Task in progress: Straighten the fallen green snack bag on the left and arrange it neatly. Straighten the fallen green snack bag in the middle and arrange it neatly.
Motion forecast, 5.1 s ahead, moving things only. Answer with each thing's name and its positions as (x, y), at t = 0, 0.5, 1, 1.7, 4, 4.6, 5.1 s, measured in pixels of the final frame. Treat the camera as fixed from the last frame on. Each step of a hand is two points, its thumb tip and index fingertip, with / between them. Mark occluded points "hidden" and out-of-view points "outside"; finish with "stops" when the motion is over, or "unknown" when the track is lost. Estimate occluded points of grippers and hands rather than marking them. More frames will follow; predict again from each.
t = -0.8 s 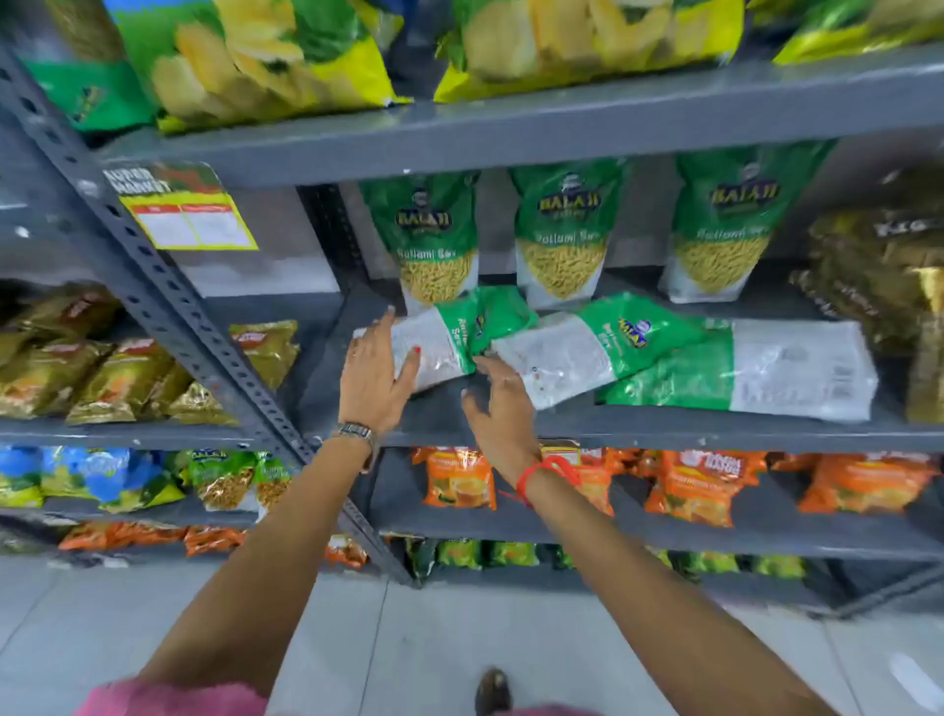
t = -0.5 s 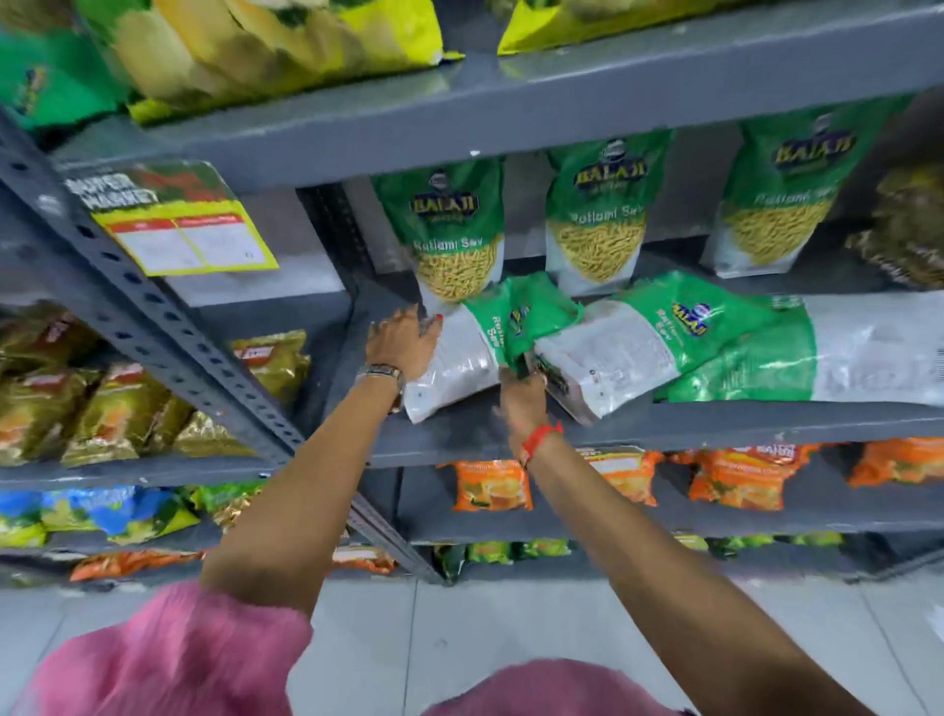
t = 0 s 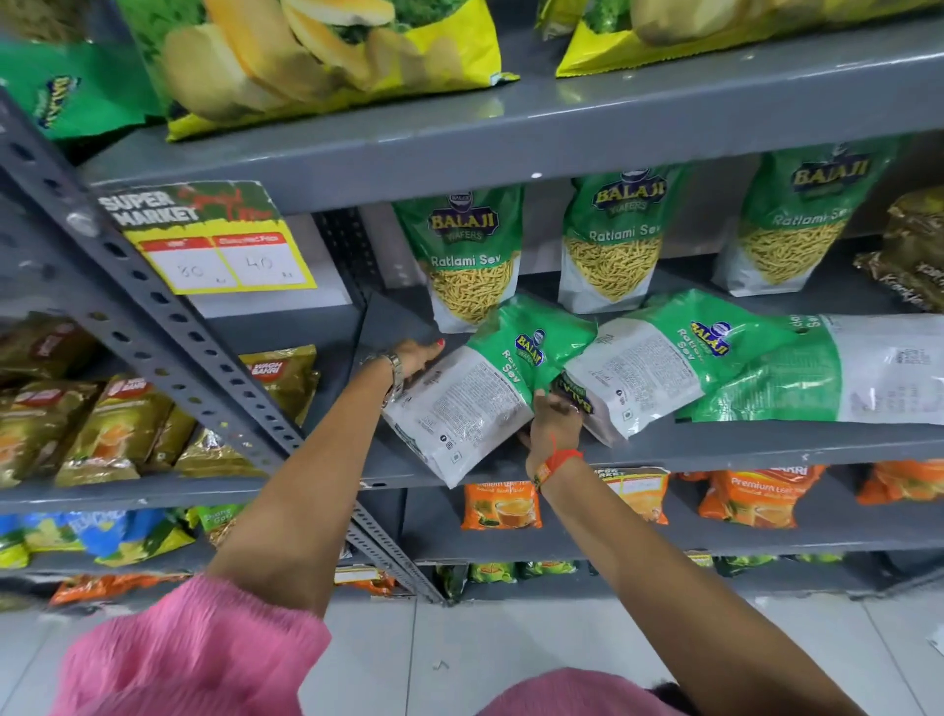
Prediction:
green Balaji Ratlami Sev bag: (481, 387) (493, 368) (461, 302) (439, 315) (434, 346) stops
green Balaji Ratlami Sev bag: (668, 359) (668, 359) (668, 359) (668, 359) (664, 360) (647, 286) (656, 286)
left hand: (447, 342)/(439, 375) (426, 351)/(433, 346) (398, 314)/(394, 309) (434, 340)/(414, 312) (633, 296)/(599, 320) (565, 293)/(574, 295) (631, 289)/(593, 288)
right hand: (534, 391)/(534, 398) (563, 375)/(557, 371) (532, 293)/(525, 295) (466, 339)/(501, 312) (705, 383)/(718, 385) (731, 291)/(732, 286) (714, 302)/(712, 283)

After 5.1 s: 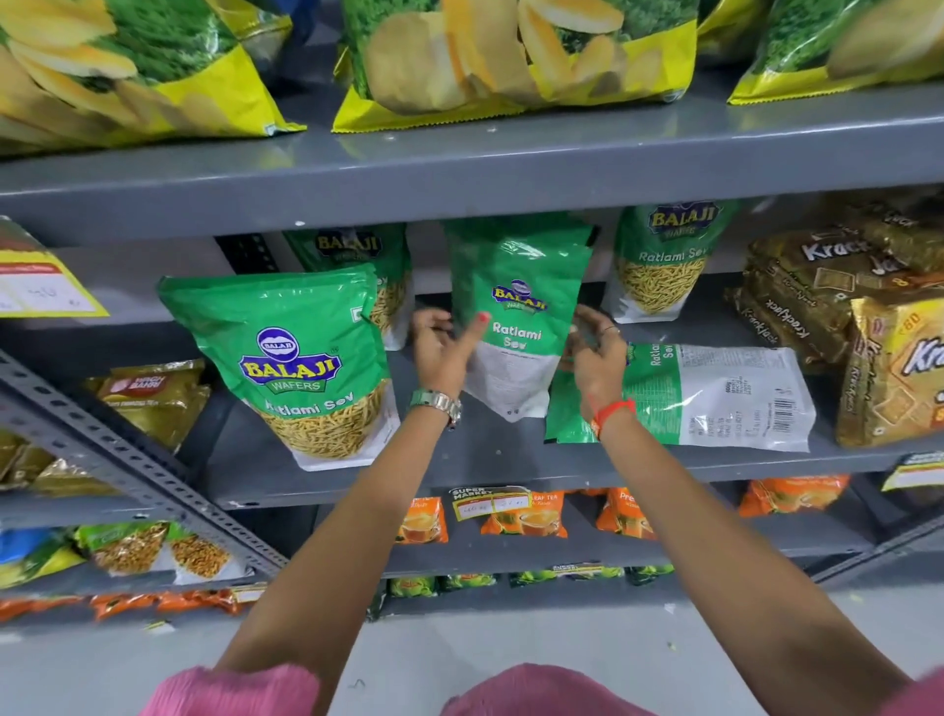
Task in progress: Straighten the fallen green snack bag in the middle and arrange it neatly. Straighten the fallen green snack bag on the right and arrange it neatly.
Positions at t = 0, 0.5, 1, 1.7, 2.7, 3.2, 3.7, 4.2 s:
green Balaji Ratlami Sev bag: (515, 314) (495, 317) (502, 317) (497, 361) stops
green Balaji Ratlami Sev bag: (687, 396) (687, 396) (687, 396) (687, 396) (690, 369) (699, 299) (729, 315) (681, 316)
left hand: (487, 317)/(450, 316) (456, 355)/(463, 346) (443, 323)/(444, 333) (420, 388)/(406, 386) (657, 407)/(659, 410) (636, 308)/(641, 310) (730, 334)/(681, 322) (692, 352)/(644, 313)
right hand: (572, 331)/(573, 313) (550, 309)/(559, 298) (559, 315)/(546, 331) (588, 362)/(577, 346) (731, 334)/(730, 336) (763, 330)/(748, 320) (766, 360)/(760, 345) (703, 358)/(726, 326)

